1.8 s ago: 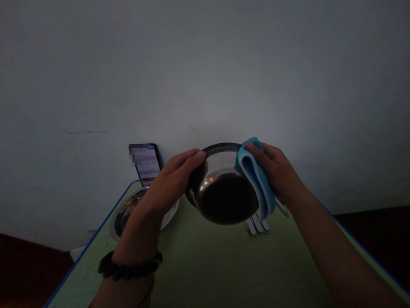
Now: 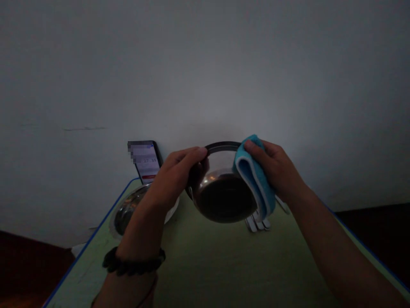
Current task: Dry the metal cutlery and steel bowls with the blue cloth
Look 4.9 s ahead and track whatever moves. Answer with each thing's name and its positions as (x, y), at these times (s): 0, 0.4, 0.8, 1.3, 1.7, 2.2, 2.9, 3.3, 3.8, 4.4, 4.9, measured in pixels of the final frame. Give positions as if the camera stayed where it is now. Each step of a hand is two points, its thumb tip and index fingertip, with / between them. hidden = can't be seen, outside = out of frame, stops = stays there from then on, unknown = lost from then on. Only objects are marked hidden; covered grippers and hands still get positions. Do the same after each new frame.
small steel bowl: (222, 182) (224, 188) (224, 186) (225, 190) (224, 190) (224, 190) (225, 191) (224, 184) (224, 189) (229, 195) (228, 180)
blue cloth: (256, 175) (253, 181) (254, 178) (253, 181) (251, 181) (250, 181) (251, 182) (254, 177) (252, 179) (255, 183) (259, 173)
left hand: (208, 152)/(206, 170) (218, 152)/(214, 170) (213, 154)/(209, 173) (224, 154)/(219, 171) (224, 154)/(216, 174) (224, 154)/(214, 174) (224, 155)/(215, 175) (215, 150)/(209, 170) (217, 150)/(214, 172) (222, 161)/(221, 182) (203, 141)/(205, 167)
right hand: (245, 145)/(247, 161) (241, 150)/(244, 165) (244, 148)/(247, 164) (240, 153)/(243, 167) (238, 153)/(242, 167) (237, 153)/(243, 167) (237, 154)/(245, 168) (243, 149)/(247, 164) (240, 151)/(245, 166) (239, 157)/(245, 168) (254, 141)/(253, 157)

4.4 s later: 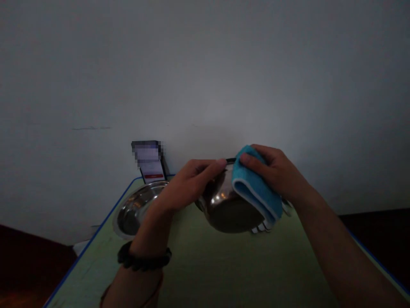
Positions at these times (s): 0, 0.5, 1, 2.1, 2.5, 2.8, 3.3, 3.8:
small steel bowl: (231, 196) (229, 181) (227, 209) (229, 203) (227, 171) (231, 195) (228, 194) (227, 184)
blue cloth: (257, 185) (261, 175) (252, 194) (253, 188) (264, 171) (256, 186) (254, 185) (259, 177)
left hand: (224, 162)/(223, 183) (205, 142)/(207, 168) (233, 161)/(226, 189) (231, 155)/(221, 184) (193, 140)/(199, 154) (218, 152)/(216, 175) (221, 151)/(218, 174) (204, 146)/(210, 163)
right hand: (241, 159)/(246, 170) (256, 143)/(255, 158) (230, 170)/(233, 178) (235, 161)/(239, 173) (261, 134)/(263, 154) (243, 154)/(248, 169) (239, 157)/(245, 170) (252, 143)/(249, 159)

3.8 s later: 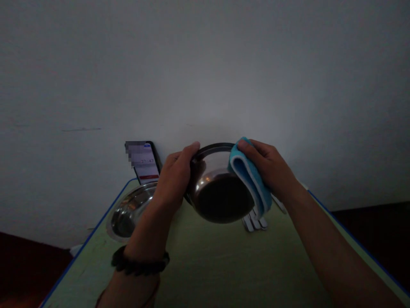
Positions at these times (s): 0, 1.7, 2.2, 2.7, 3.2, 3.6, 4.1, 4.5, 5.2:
small steel bowl: (220, 183) (229, 178) (220, 192) (214, 208) (214, 204) (219, 204) (217, 205) (219, 198) (219, 182)
blue cloth: (251, 175) (261, 171) (246, 180) (243, 193) (243, 194) (246, 191) (247, 192) (247, 188) (256, 175)
left hand: (198, 146)/(204, 163) (207, 151)/(213, 159) (212, 151)/(215, 172) (221, 166)/(215, 186) (223, 167)/(220, 186) (227, 162)/(225, 183) (229, 162)/(227, 184) (225, 155)/(218, 181) (198, 137)/(197, 163)
right hand: (244, 143)/(242, 159) (248, 140)/(243, 154) (234, 151)/(237, 166) (225, 169)/(236, 179) (225, 173)/(235, 181) (228, 166)/(240, 177) (229, 168)/(241, 180) (231, 160)/(242, 175) (247, 143)/(253, 162)

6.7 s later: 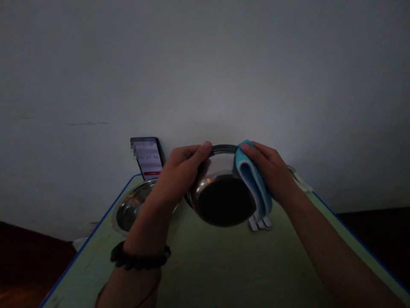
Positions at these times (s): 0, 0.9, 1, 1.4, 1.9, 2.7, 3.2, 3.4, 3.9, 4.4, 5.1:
small steel bowl: (221, 186) (219, 184) (219, 183) (217, 177) (218, 188) (219, 187) (207, 210) (201, 214) (200, 208) (213, 185) (219, 192)
blue cloth: (254, 178) (252, 177) (253, 176) (255, 176) (256, 183) (249, 179) (243, 200) (239, 197) (235, 196) (249, 182) (248, 183)
left hand: (213, 145)/(215, 166) (208, 141)/(209, 162) (208, 142)/(209, 163) (195, 139)/(198, 153) (209, 144)/(209, 166) (211, 146)/(209, 171) (221, 172)/(210, 189) (220, 174)/(213, 192) (217, 170)/(207, 190) (204, 147)/(200, 168) (221, 154)/(214, 175)
right hand: (243, 146)/(244, 162) (245, 141)/(248, 160) (244, 141)/(248, 160) (248, 140)/(251, 159) (241, 148)/(240, 164) (238, 150)/(246, 167) (223, 179)/(234, 187) (221, 183)/(221, 180) (225, 185)/(215, 178) (235, 154)/(232, 160) (233, 157)/(235, 167)

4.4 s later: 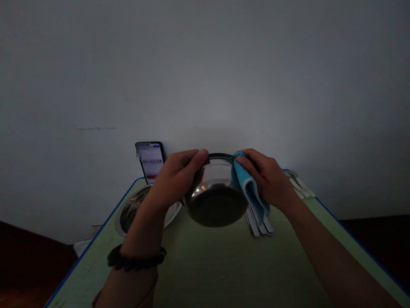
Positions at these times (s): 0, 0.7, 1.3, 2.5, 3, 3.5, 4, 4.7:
small steel bowl: (217, 190) (223, 197) (224, 196) (223, 200) (224, 194) (219, 177) (222, 182) (220, 184)
blue cloth: (252, 188) (252, 189) (257, 188) (253, 192) (257, 188) (257, 181) (256, 180) (258, 183)
left hand: (209, 153)/(204, 173) (224, 160)/(217, 180) (221, 158)/(217, 178) (223, 163)/(219, 181) (216, 158)/(211, 176) (199, 146)/(203, 160) (205, 146)/(209, 164) (201, 151)/(202, 167)
right hand: (238, 160)/(236, 166) (236, 163)/(238, 173) (240, 158)/(244, 172) (236, 164)/(242, 178) (242, 157)/(245, 172) (248, 149)/(249, 164) (249, 148)/(246, 164) (249, 150)/(248, 166)

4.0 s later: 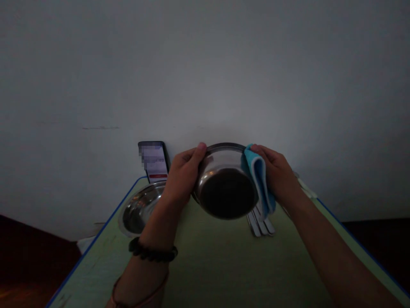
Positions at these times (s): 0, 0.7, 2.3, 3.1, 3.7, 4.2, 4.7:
small steel bowl: (225, 181) (223, 184) (243, 157) (231, 169) (224, 174) (215, 180) (215, 182)
blue cloth: (259, 180) (261, 183) (265, 165) (244, 161) (240, 160) (230, 168) (227, 173)
left hand: (208, 146)/(212, 163) (205, 151)/(205, 166) (234, 152)/(232, 173) (218, 145)/(217, 175) (220, 145)/(217, 170) (218, 148)/(219, 167) (212, 144)/(219, 167)
right hand: (253, 148)/(249, 164) (252, 150)/(251, 166) (272, 146)/(250, 145) (250, 165)/(243, 143) (230, 181)/(226, 152) (227, 184)/(217, 159) (220, 185)/(219, 155)

